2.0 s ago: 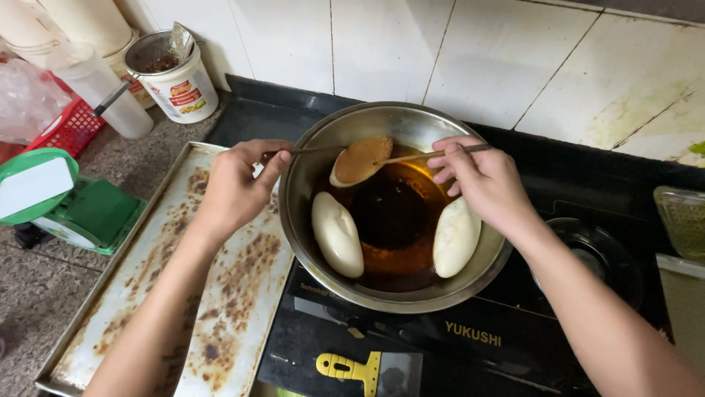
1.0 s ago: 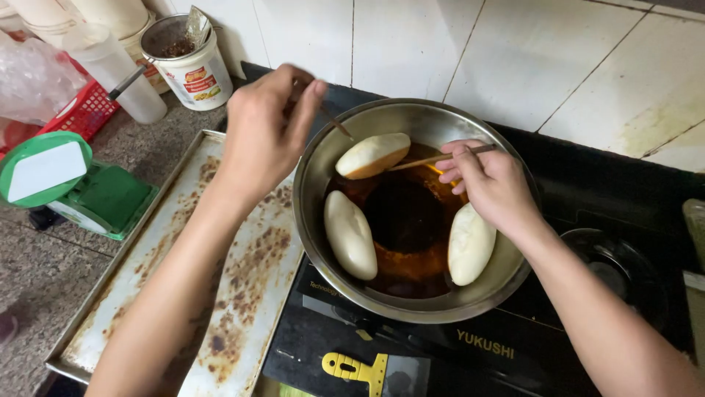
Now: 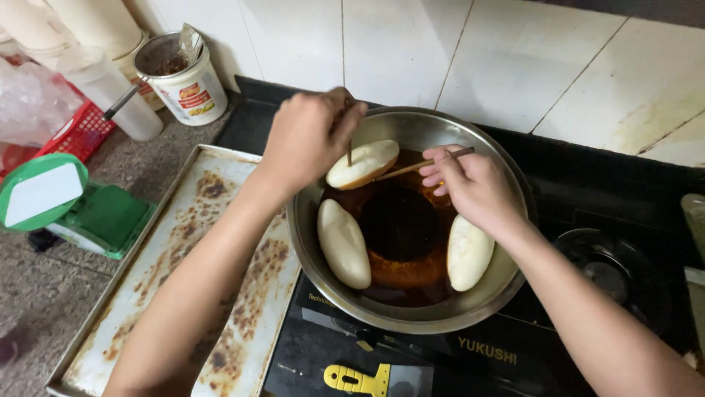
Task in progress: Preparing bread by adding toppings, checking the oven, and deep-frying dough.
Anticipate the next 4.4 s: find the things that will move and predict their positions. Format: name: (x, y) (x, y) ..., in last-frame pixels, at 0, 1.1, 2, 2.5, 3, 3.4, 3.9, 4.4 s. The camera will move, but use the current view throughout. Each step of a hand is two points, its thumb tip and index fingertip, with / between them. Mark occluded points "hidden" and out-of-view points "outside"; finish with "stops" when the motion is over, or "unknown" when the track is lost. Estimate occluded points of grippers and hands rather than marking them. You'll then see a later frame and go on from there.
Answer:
oval dough bun: (362, 164) (378, 167) (374, 164) (365, 162) (363, 164) (365, 163) (370, 173) (370, 174)
wooden chopstick: (349, 141) hidden hidden hidden hidden hidden (364, 110) (344, 112)
wooden chopstick: (424, 164) (425, 164) (422, 164) (422, 164) (421, 164) (423, 163) (440, 164) (443, 166)
left hand: (358, 107)/(345, 117) (435, 92)/(419, 101) (386, 119)/(376, 123) (370, 114)/(359, 119) (360, 115)/(349, 121) (386, 99)/(374, 106) (362, 68)/(356, 84) (341, 74)/(333, 90)
right hand: (439, 154)/(425, 160) (440, 160)/(425, 167) (437, 153)/(420, 158) (434, 155)/(417, 158) (435, 154)/(418, 157) (437, 155)/(421, 157) (459, 159)/(442, 160) (464, 164)/(446, 161)

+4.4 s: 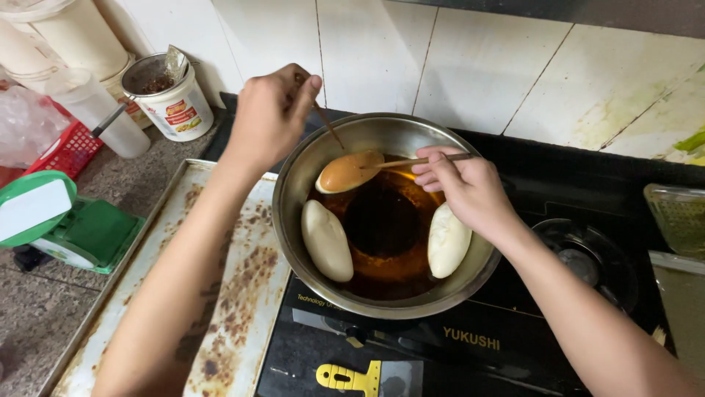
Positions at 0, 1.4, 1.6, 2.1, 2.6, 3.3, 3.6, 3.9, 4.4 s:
oval dough bun: (349, 171) (341, 183) stops
oval dough bun: (327, 240) (340, 247) (341, 247) (357, 242) (356, 257) (356, 274) stops
wooden chopstick: (322, 115) (296, 231) (292, 230) (312, 226) (303, 225) (290, 207) (313, 180) (334, 166) (338, 167)
wooden chopstick: (416, 161) (412, 223) (410, 215) (419, 205) (427, 215) (443, 226) (448, 224) stops
left hand: (316, 80)/(310, 95) (292, 211)/(291, 214) (284, 205)/(284, 213) (309, 205)/(301, 215) (300, 201)/(295, 217) (277, 165)/(276, 183) (309, 104)/(299, 130) (340, 96)/(321, 122) (348, 99)/(328, 123)
right hand: (434, 158)/(419, 157) (427, 217)/(409, 221) (430, 202)/(413, 208) (437, 199)/(422, 204) (449, 205)/(432, 211) (463, 209)/(442, 221) (475, 209)/(449, 217) stops

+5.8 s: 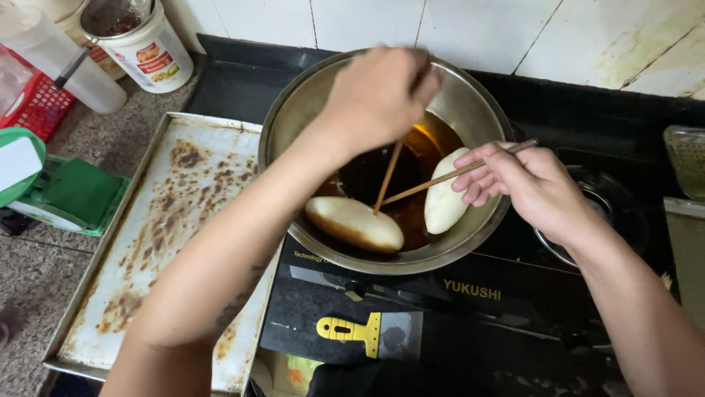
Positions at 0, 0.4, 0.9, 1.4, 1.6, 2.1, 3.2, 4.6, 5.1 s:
oval dough bun: (354, 224) (348, 223) (348, 223) (351, 224) (349, 224) (351, 224) (359, 188) (365, 198) (365, 198)
oval dough bun: (447, 192) (447, 192) (447, 192) (447, 192) (447, 192) (447, 192) (447, 192) (450, 193) (452, 172)
wooden chopstick: (397, 152) (373, 133) (370, 125) (373, 125) (372, 125) (370, 127) (364, 105) (399, 140) (407, 132)
wooden chopstick: (457, 173) (448, 174) (477, 169) (430, 217) (428, 215) (431, 210) (449, 167) (556, 177) (526, 166)
left hand: (433, 70)/(416, 94) (404, 54)/(385, 76) (391, 68)/(368, 90) (396, 70)/(375, 90) (397, 68)/(377, 92) (395, 70)/(374, 91) (379, 46)/(364, 67) (409, 99)/(391, 124) (407, 92)/(399, 112)
right hand: (487, 152)/(457, 169) (477, 159)/(450, 170) (509, 153)/(482, 160) (454, 210)/(430, 213) (449, 211)/(430, 209) (454, 205)/(433, 204) (468, 166)/(451, 165) (586, 171)/(569, 212) (545, 160)/(532, 172)

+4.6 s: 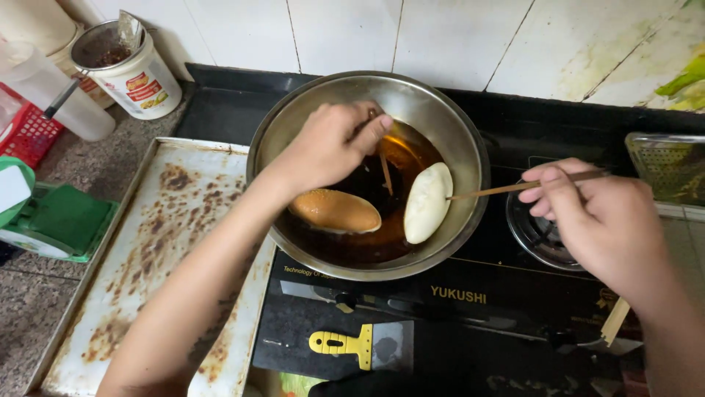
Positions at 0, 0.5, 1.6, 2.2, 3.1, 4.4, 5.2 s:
oval dough bun: (427, 203) (425, 184) (412, 157) (412, 127) (409, 108) (419, 109) (428, 110)
wooden chopstick: (382, 158) (388, 150) (397, 122) (402, 100) (386, 59) (404, 72) (440, 93)
wooden chopstick: (527, 185) (501, 177) (476, 158) (455, 152) (446, 136) stops
left hand: (388, 120)/(374, 144) (386, 114)/(380, 133) (399, 102)/(391, 109) (391, 85)/(396, 89) (394, 17)/(385, 37) outside/(408, 19) (481, 11)/(458, 35)
right hand: (551, 178)/(541, 217) (517, 170)/(506, 182) (501, 154)/(483, 167) (473, 155)/(454, 151) (460, 135)/(449, 134) (459, 138)/(450, 136) (461, 142)/(452, 141)

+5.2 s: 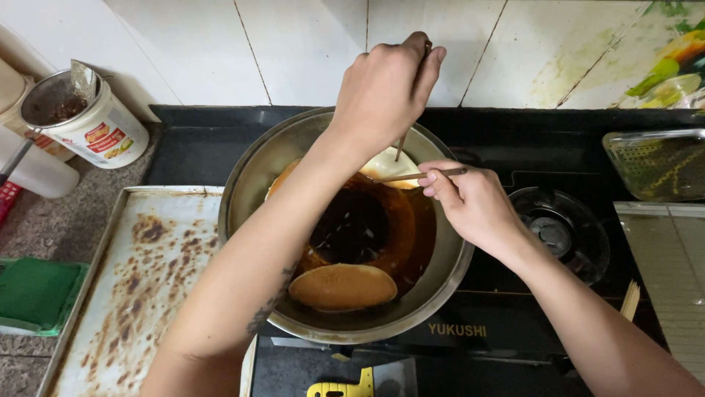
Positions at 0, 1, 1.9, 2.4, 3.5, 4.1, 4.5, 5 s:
oval dough bun: (282, 179) (282, 179) (282, 179) (282, 179) (282, 179) (282, 179) (282, 179) (256, 263)
oval dough bun: (390, 168) (391, 170) (385, 162) (389, 165) (375, 164) (373, 162) (371, 159) (368, 151)
wooden chopstick: (404, 135) (412, 94) (386, 120) hidden (385, 110) (375, 113) (343, 103) (237, 193)
wooden chopstick: (421, 175) (422, 177) (422, 177) (420, 177) (439, 170) (433, 171) (438, 169) (453, 199)
left hand: (436, 51)/(416, 74) (420, 95)/(408, 108) (403, 76)/(389, 92) (424, 83)/(408, 103) (404, 62)/(389, 83) (391, 71)/(377, 88) (350, 65)/(340, 86) (215, 161)/(223, 167)
right hand: (434, 177)/(426, 174) (436, 179)/(421, 174) (435, 181)/(425, 174) (434, 183)/(426, 176) (451, 178)/(441, 166) (449, 179)/(440, 167) (455, 182)/(446, 166) (483, 196)/(468, 187)

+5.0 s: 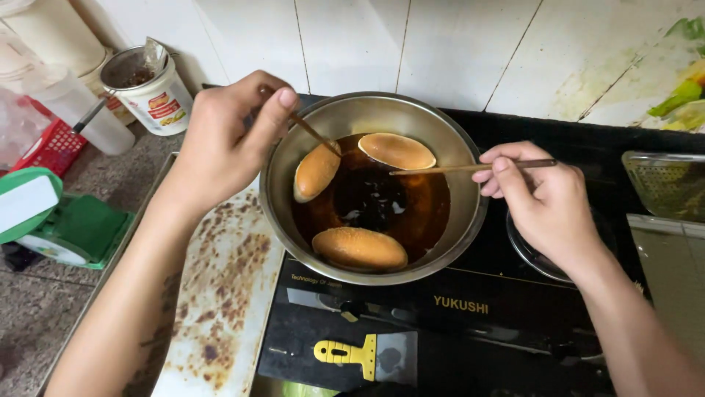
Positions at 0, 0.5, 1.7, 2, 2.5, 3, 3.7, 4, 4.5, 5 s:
oval dough bun: (316, 171) (316, 178) (287, 159) (287, 153) (296, 153) (300, 153) (304, 153) (308, 159) (310, 159) (307, 154)
wooden chopstick: (303, 125) (269, 117) (242, 139) (253, 123) (296, 107) (303, 116) (312, 76) (324, 82) (335, 73) (318, 76)
wooden chopstick: (473, 168) (486, 148) (369, 158) (367, 156) (366, 154) (366, 154) (371, 149) (368, 149) stops
left hand: (294, 93)/(295, 105) (248, 113)/(252, 106) (224, 125)/(232, 130) (239, 93)/(243, 111) (297, 29)/(290, 47) (308, 37)/(300, 60) (314, 74)/(304, 94) (328, 88)/(322, 100) (337, 77)/(330, 88) (321, 76)/(311, 94)
right hand: (499, 166)/(487, 158) (513, 161)/(500, 143) (389, 148)/(377, 150) (385, 147)/(376, 152) (381, 145)/(372, 150) (379, 144)/(372, 151) (384, 137)/(378, 147) (381, 137)/(369, 143) (378, 135)/(366, 142) (377, 139)/(370, 151)

